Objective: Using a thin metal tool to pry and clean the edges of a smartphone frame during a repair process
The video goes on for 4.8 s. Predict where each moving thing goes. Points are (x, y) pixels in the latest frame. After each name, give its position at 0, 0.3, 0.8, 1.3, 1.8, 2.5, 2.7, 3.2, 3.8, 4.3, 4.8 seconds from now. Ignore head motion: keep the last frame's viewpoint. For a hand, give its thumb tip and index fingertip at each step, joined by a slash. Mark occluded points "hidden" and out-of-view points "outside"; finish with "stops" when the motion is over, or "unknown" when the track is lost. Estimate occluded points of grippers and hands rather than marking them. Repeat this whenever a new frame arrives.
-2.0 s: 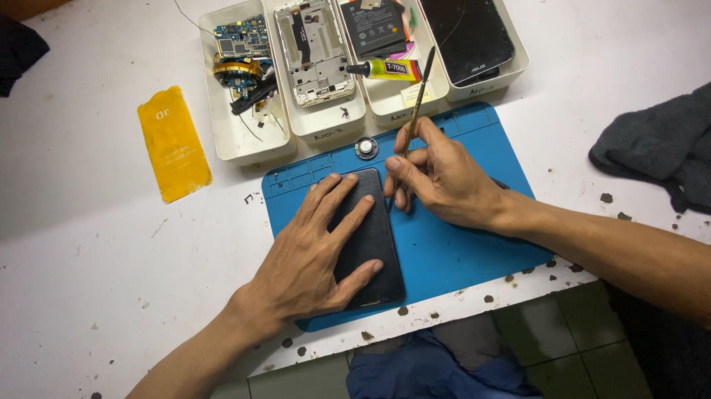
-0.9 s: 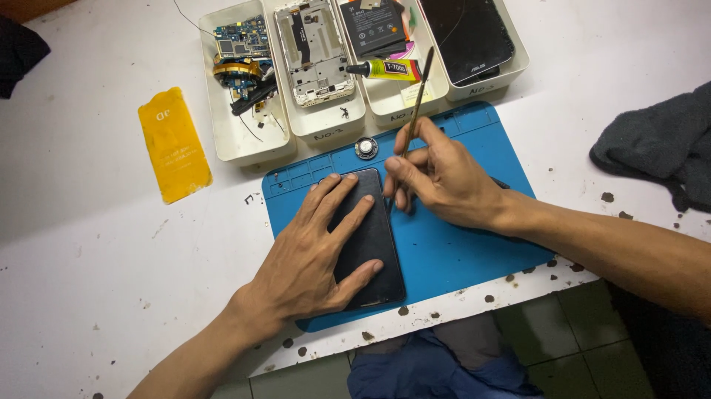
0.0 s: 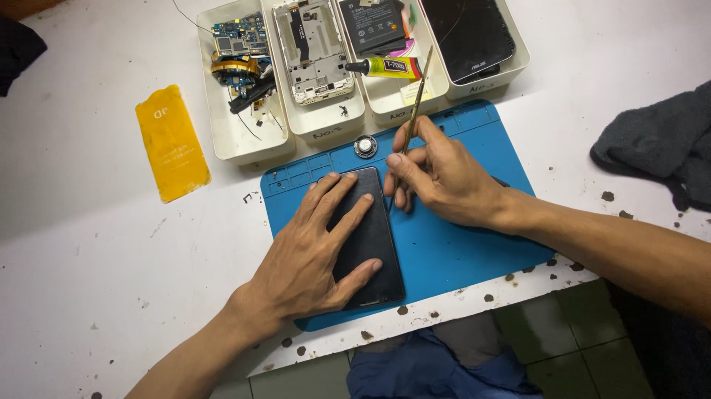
thin metal pry tool: (410, 129) (411, 128) (407, 134) (407, 134) (410, 129) (412, 129) (401, 143) (410, 135) (419, 125) (422, 122) (422, 120)
left hand: (380, 265)/(371, 197) (379, 265)/(370, 198) (379, 265)/(370, 198) (379, 264)/(370, 198) (380, 265)/(371, 197) (379, 265)/(370, 198) (378, 266)/(370, 198) (379, 266)/(371, 198) (387, 266)/(391, 216) (387, 249)/(392, 238) (379, 235)/(391, 242)
right hand: (387, 161)/(392, 155) (387, 159)/(392, 154) (384, 167)/(391, 161) (384, 170)/(390, 162) (386, 161)/(394, 156) (385, 163)/(395, 157) (381, 182)/(389, 173) (389, 161)/(395, 156) (401, 137)/(402, 135) (404, 131)/(406, 131) (402, 126)/(402, 120)

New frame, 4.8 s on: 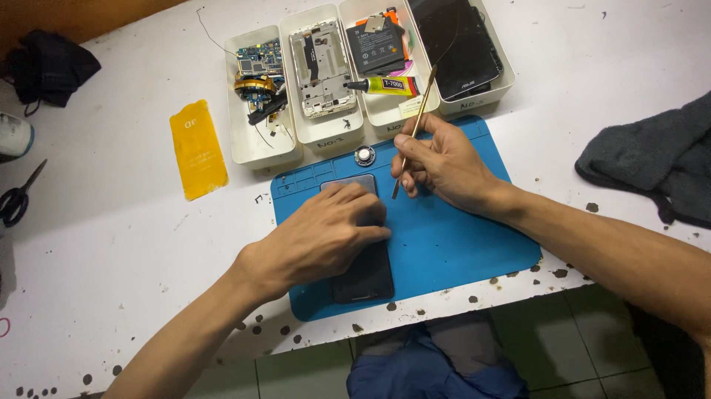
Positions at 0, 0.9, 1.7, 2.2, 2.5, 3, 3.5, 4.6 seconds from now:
thin metal pry tool: (414, 132) (397, 149) stops
left hand: (371, 234)/(382, 240) (356, 250)/(361, 198) stops
right hand: (395, 136)/(397, 132) (381, 191)/(377, 168) (382, 192)/(380, 174) stops

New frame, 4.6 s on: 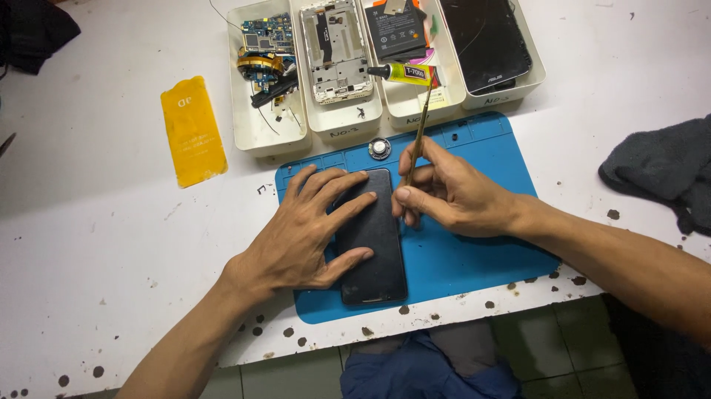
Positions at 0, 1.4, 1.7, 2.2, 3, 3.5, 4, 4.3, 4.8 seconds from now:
black smartphone: (369, 237) (368, 238) (369, 238) (368, 240) (370, 241) (366, 242) (363, 236) (352, 243) (355, 255)
thin metal pry tool: (417, 147) (418, 149) (427, 136) (416, 242) (455, 271) (567, 271) (632, 286) (619, 239) (451, 172)
left hand: (371, 251)/(377, 195) (371, 251)/(377, 195) (370, 251)/(376, 193) (376, 254)/(369, 181) (372, 253)/(400, 190) (362, 235)/(388, 223) (343, 241)/(356, 208) (339, 255)/(347, 243) (352, 269)/(336, 232)
right hand: (399, 194)/(395, 175) (400, 178)/(399, 158) (403, 173)/(402, 154) (419, 250)/(411, 252) (439, 278)/(408, 268) (546, 283)/(515, 279) (625, 284)/(583, 275) (580, 255)/(546, 255) (425, 188)/(418, 198)

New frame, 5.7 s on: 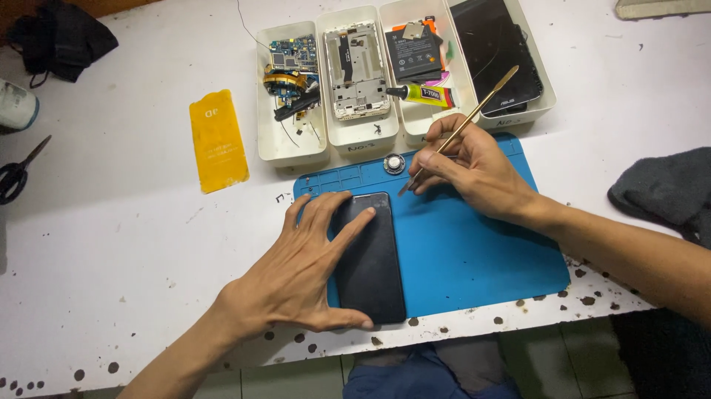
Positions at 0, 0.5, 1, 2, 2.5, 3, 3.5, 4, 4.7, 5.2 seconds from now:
thin metal pry tool: (459, 131) (447, 139) (446, 138) (440, 140) stops
left hand: (373, 329)/(374, 211) (378, 276)/(380, 213) (373, 251)/(381, 211) stops
right hand: (421, 156)/(424, 144) (408, 165)/(421, 152) (406, 167)/(422, 151) (403, 175)/(420, 161) stops

